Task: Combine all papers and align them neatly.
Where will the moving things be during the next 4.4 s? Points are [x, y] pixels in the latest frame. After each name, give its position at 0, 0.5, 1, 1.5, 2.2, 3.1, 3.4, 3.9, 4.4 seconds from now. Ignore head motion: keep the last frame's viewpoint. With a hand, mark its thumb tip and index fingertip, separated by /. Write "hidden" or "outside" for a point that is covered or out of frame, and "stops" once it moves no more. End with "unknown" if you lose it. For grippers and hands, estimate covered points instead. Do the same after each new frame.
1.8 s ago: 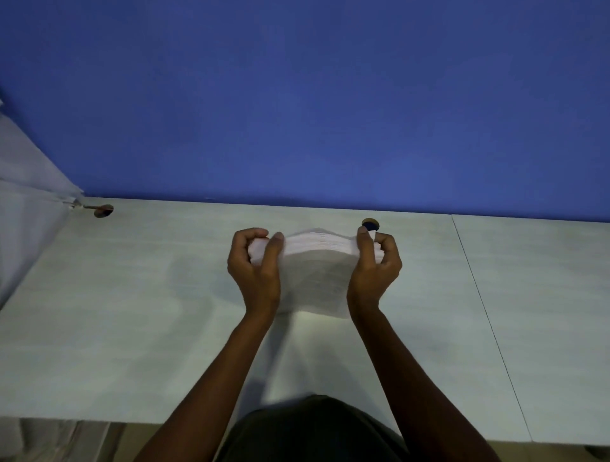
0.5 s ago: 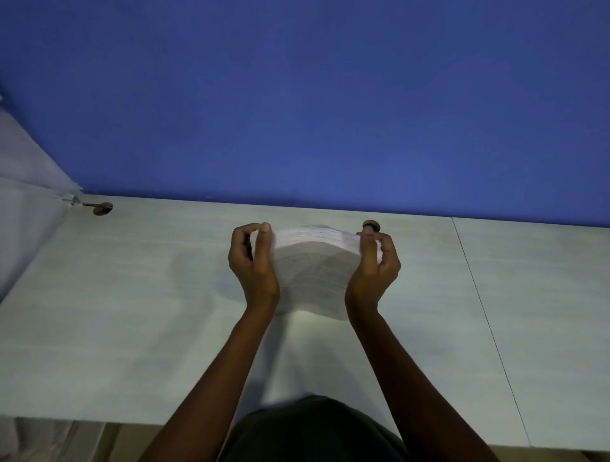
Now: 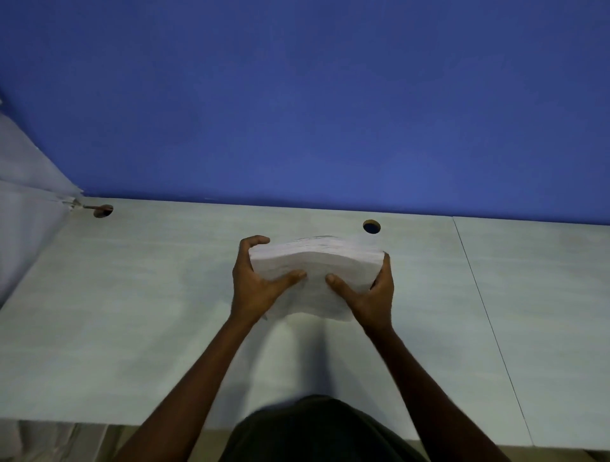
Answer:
stack of printed white papers: [316, 274] [317, 252] [317, 275] [316, 291] [307, 297] [321, 267] [322, 280] [324, 291] [323, 297]
left hand: [301, 273]/[270, 243] [290, 256]/[271, 220] [287, 267]/[276, 248] [284, 279]/[276, 268] [287, 264]/[293, 247] [283, 284]/[275, 270] [279, 301]/[272, 277] [280, 307]/[266, 273] [276, 308]/[258, 286]
right hand: [330, 277]/[361, 250] [340, 261]/[356, 227] [347, 267]/[351, 247] [344, 282]/[348, 266] [352, 276]/[350, 276] [356, 285]/[364, 263] [357, 292]/[368, 275] [359, 313]/[370, 291] [362, 313]/[372, 290]

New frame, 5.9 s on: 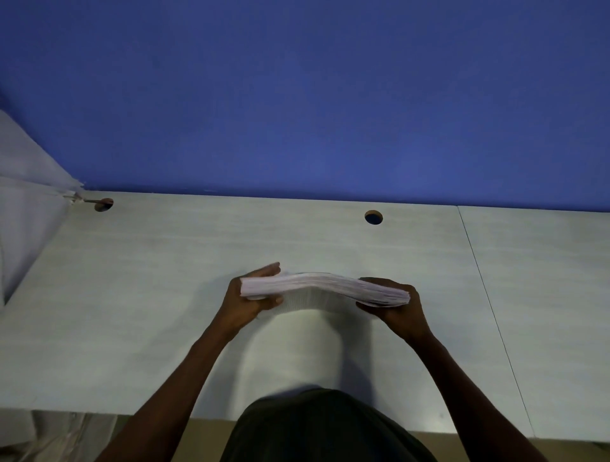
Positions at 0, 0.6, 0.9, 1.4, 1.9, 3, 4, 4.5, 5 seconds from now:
stack of printed white papers: [322, 291] [327, 269] [320, 282] [324, 289] [322, 280] [336, 257] [314, 266] [317, 269] [312, 281]
left hand: [280, 300]/[276, 273] [284, 281]/[273, 255] [281, 286]/[273, 276] [273, 286]/[269, 239] [314, 264]/[323, 253] [305, 274]/[296, 243] [286, 240]/[291, 230] [287, 295]/[274, 272] [272, 294]/[261, 272]
right hand: [361, 304]/[363, 280] [367, 285]/[376, 263] [359, 292]/[367, 278] [363, 299]/[369, 287] [360, 280]/[377, 260] [352, 272]/[373, 246] [349, 287]/[343, 278] [349, 290]/[361, 273] [356, 293]/[364, 276]

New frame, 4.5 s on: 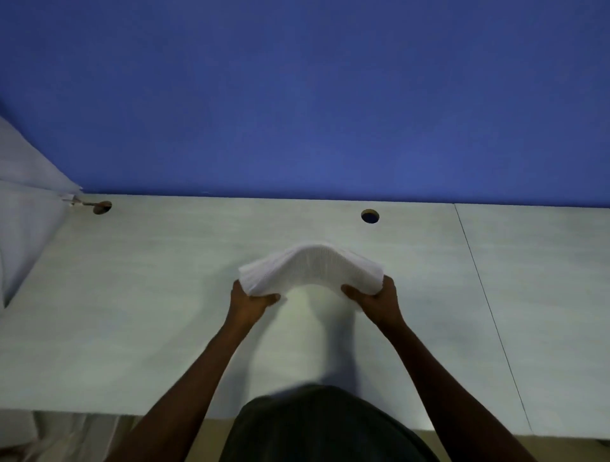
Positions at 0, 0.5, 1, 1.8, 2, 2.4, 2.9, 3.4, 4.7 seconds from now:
stack of printed white papers: [312, 268] [307, 280] [310, 279] [321, 249] [314, 267] [316, 266] [316, 264] [322, 275] [318, 292]
left hand: [282, 294]/[269, 272] [267, 294]/[255, 272] [303, 282]/[304, 258] [295, 270]/[277, 237] [284, 276]/[277, 240] [286, 279]/[282, 240] [288, 278]/[281, 243] [293, 278]/[299, 265] [312, 276]/[298, 254]
right hand: [344, 289]/[356, 272] [351, 292]/[359, 274] [351, 291]/[355, 277] [338, 267]/[354, 242] [336, 289]/[345, 255] [337, 292]/[347, 255] [337, 288]/[345, 258] [342, 276]/[346, 264] [329, 286]/[336, 261]

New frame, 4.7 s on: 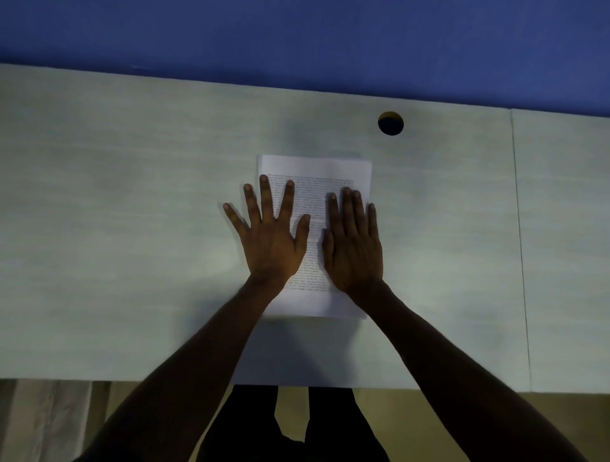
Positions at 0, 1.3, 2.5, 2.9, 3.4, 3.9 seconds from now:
left hand: [305, 216]/[286, 183] [282, 272]/[293, 187] [282, 282]/[316, 182] [283, 276]/[314, 184] [285, 257]/[272, 187] [298, 165]/[264, 99]
right hand: [327, 229]/[339, 196] [319, 235]/[334, 168] [310, 332]/[352, 293] [243, 348]/[261, 307] [297, 324]/[310, 257] [311, 202]/[337, 149]

